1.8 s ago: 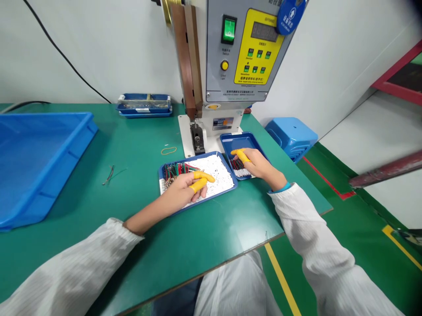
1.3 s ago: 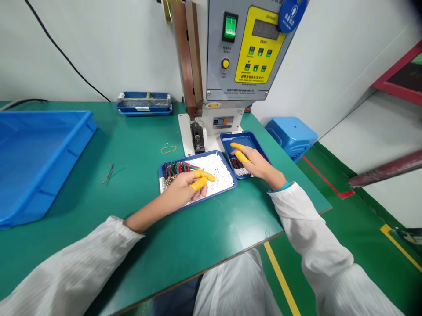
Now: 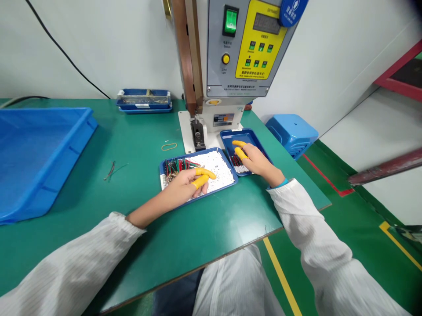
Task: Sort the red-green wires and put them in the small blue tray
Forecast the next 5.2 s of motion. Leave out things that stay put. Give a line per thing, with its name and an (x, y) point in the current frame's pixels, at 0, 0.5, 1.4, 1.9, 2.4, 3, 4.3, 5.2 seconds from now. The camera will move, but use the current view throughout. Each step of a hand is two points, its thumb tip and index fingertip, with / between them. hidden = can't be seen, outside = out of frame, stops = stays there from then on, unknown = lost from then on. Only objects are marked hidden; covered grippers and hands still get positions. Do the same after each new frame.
right hand: (238, 152)/(235, 155) (237, 156)/(238, 161) (233, 156)/(233, 159) (234, 157)/(232, 157) (233, 152)/(230, 150) (231, 154)/(227, 146) (233, 153)/(229, 145) (236, 152)/(231, 143)

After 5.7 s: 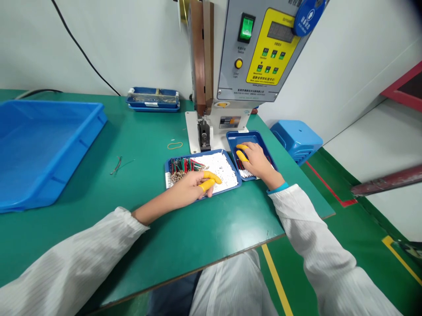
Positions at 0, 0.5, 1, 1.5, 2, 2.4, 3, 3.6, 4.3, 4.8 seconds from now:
left hand: (215, 185)/(221, 185) (212, 190)/(221, 184) (212, 189)/(221, 185) (208, 191)/(221, 185) (213, 189)/(221, 186) (213, 188)/(219, 187) (215, 188)/(218, 190) (208, 192)/(218, 190) stops
right hand: (240, 156)/(236, 148) (241, 155)/(236, 149) (240, 154)/(236, 147) (239, 156)/(236, 155) (238, 157)/(236, 157) (238, 158)/(235, 157) (232, 165)/(225, 157) (229, 168)/(223, 163) (227, 175)/(221, 174) (224, 178)/(222, 177)

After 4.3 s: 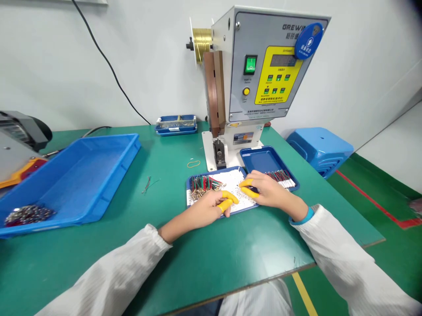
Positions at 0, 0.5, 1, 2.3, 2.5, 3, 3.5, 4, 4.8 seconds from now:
left hand: (229, 208)/(238, 206) (229, 207)/(238, 208) (227, 208)/(237, 208) (229, 207)/(231, 215) (230, 207)/(235, 211) (227, 210)/(230, 215) (228, 210)/(228, 213) (231, 205)/(234, 203) (233, 207)/(228, 200)
right hand: (245, 191)/(239, 190) (242, 194)/(240, 192) (242, 192)/(239, 190) (248, 188)/(246, 196) (246, 189)/(247, 197) (239, 200)/(232, 199) (236, 204)/(236, 208) (233, 207)/(237, 208) (228, 198)/(228, 201)

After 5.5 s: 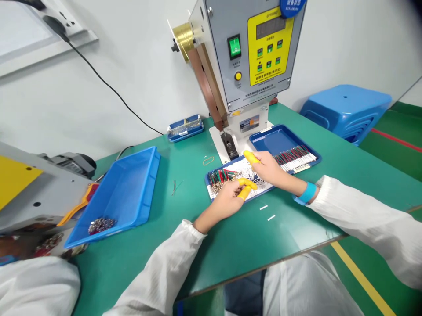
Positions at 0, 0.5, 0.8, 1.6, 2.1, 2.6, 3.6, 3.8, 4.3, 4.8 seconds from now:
left hand: (253, 192)/(257, 192) (252, 194)/(259, 192) (251, 195)/(259, 192) (248, 199)/(259, 193) stops
right hand: (248, 161)/(258, 167) (245, 159)/(255, 161) (247, 163)/(255, 161) (247, 164)/(243, 160) (241, 172)/(256, 173) (242, 169)/(257, 171) (245, 162)/(252, 162) (245, 163)/(247, 162) (252, 166)/(252, 172) (245, 168)/(254, 176)

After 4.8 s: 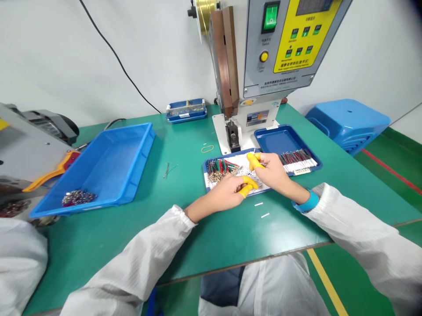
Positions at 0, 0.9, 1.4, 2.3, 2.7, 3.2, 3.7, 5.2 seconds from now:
handful of small white sleeves: (257, 159) (257, 167) (257, 168) (254, 169) stops
left hand: (244, 191)/(252, 193) (242, 192)/(244, 197) stops
right hand: (248, 160)/(254, 171) (243, 167)/(247, 176) (245, 169)/(250, 178) (242, 171)/(250, 179) (243, 172)/(250, 179) (243, 171)/(247, 178) (243, 173)/(246, 179) (241, 174)/(244, 181)

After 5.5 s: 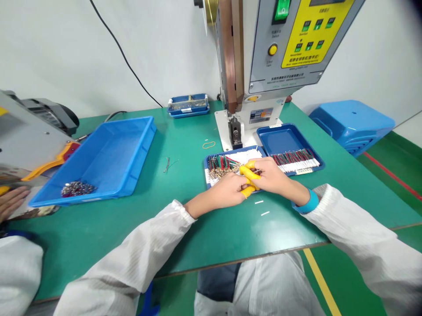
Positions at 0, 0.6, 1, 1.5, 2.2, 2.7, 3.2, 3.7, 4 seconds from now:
right hand: (243, 172)/(245, 179) (243, 163)/(246, 172) (244, 163)/(246, 171) (243, 164)/(246, 172) (243, 164)/(246, 173) (243, 165)/(247, 175) (243, 166)/(250, 176) (245, 169)/(246, 176) (244, 171)/(245, 176)

